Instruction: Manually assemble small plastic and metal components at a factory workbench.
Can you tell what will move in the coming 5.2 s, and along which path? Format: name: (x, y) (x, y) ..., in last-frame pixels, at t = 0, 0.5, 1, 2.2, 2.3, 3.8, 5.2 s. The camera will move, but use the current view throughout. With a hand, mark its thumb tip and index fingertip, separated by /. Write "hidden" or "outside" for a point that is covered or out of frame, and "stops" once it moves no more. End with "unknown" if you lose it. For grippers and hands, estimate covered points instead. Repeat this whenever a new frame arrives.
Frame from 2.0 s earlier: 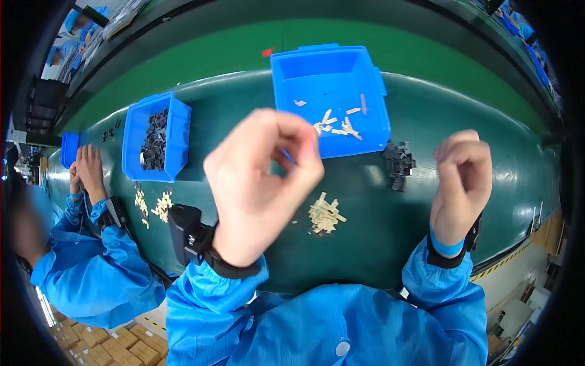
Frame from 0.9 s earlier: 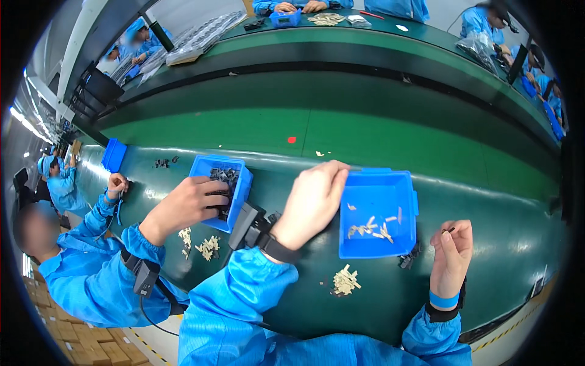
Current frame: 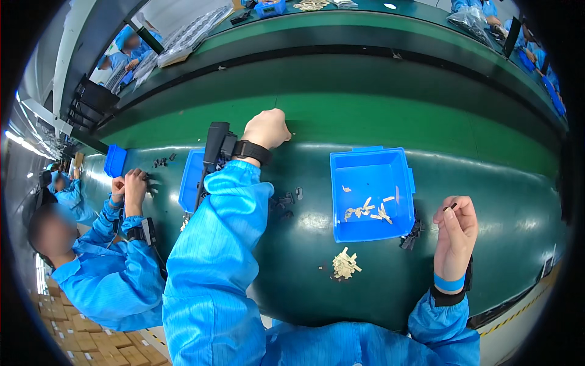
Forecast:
large blue plastic bin: (370, 194) (370, 194) (370, 194) (350, 181) (350, 180) (361, 187) (361, 187)
black adhesive strip with tan backing: (452, 206) (452, 207) (419, 210) (456, 200) (457, 200) (397, 258) (389, 251)
small tan paper scrap: (291, 136) (328, 136) hidden hidden hidden hidden hidden
left hand: (285, 135)/(280, 131) (322, 131)/(317, 131) (368, 200)/(372, 192) (403, 217)/(405, 213) (402, 216)/(405, 213) (363, 261)/(360, 253) (373, 273)/(364, 255)
right hand: (449, 210)/(453, 211) (448, 212)/(451, 213) (419, 213)/(422, 213) (455, 205)/(454, 206) (455, 205)/(453, 206) (387, 263)/(397, 256) (383, 260)/(392, 254)

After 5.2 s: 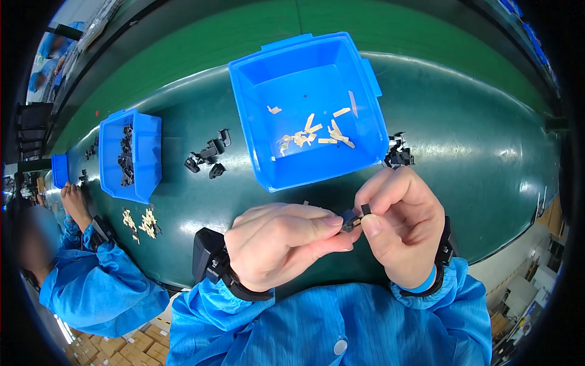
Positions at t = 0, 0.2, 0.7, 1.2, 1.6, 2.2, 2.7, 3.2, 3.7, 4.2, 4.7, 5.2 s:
black adhesive strip with tan backing: (366, 210) (364, 212) (361, 219) (358, 220) (356, 217) (358, 210) (353, 218) (349, 224) (347, 225) hidden hidden hidden
small black component with orange flex strip: (349, 221) (349, 221) (349, 223) (347, 225) (345, 224) (341, 226) (336, 217) (343, 231) (343, 228) (298, 183) (316, 198) (337, 227)
left hand: (346, 244)/(327, 223) (346, 246)/(326, 224) (346, 247)/(326, 226) (347, 246)/(325, 226) (348, 248)/(328, 227) (330, 238)/(318, 220) (339, 231)/(332, 205) (331, 229)/(328, 224) (331, 226)/(328, 222) (296, 189)/(290, 168) (320, 205)/(317, 168) (326, 223)/(326, 198)
right hand: (359, 225)/(372, 215) (358, 226)/(371, 216) (355, 236)/(369, 223) (352, 237)/(366, 225) (351, 229)/(365, 222) (353, 223)/(361, 211) (352, 229)/(357, 219) (347, 237)/(357, 220) (344, 235)/(357, 224) (365, 158)/(374, 151) (329, 229)/(331, 190) (336, 243)/(349, 217)

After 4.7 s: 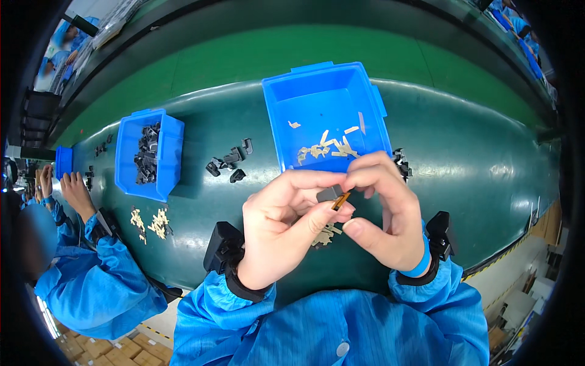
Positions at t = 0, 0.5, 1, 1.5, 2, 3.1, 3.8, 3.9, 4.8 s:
small black component with orange flex strip: (333, 196) (350, 221) (363, 224) (363, 224) (360, 219) (226, 167) (211, 169) stops
black adhesive strip with tan backing: hidden hidden hidden hidden hidden (291, 231) (291, 231) (293, 232) (363, 212)
left hand: (335, 202)/(333, 172) (339, 220)/(340, 198) (339, 228)/(352, 202) (338, 223)/(355, 209) (348, 230)/(350, 214) (224, 175)/(219, 173) (293, 235)/(291, 221) (296, 236)/(293, 222) (339, 236)/(343, 232)
right hand: (343, 224)/(345, 190) (349, 236)/(360, 213) (353, 242)/(363, 210) (368, 233)/(373, 212) (356, 225)/(366, 216) (336, 235)/(336, 232) (327, 213)/(324, 202) (326, 212)/(324, 202) (354, 226)/(360, 214)

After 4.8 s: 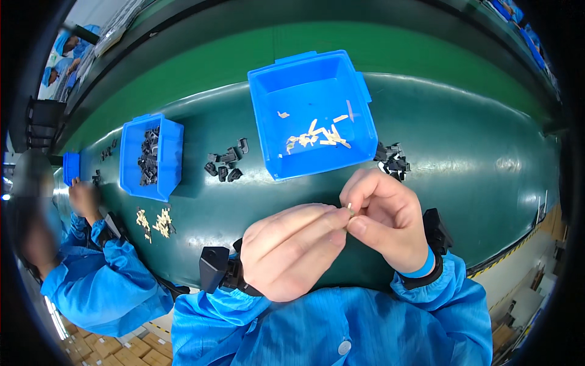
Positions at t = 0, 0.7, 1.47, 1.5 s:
black adhesive strip with tan backing: (350, 209) (340, 206) (325, 206) (325, 206)
left hand: (333, 233)/(335, 229) (330, 214)/(335, 202) (324, 205)/(320, 199) (324, 205)/(320, 199)
right hand: (347, 223)/(352, 211) (343, 214)/(348, 207) (338, 208)/(338, 202) (338, 209)/(337, 203)

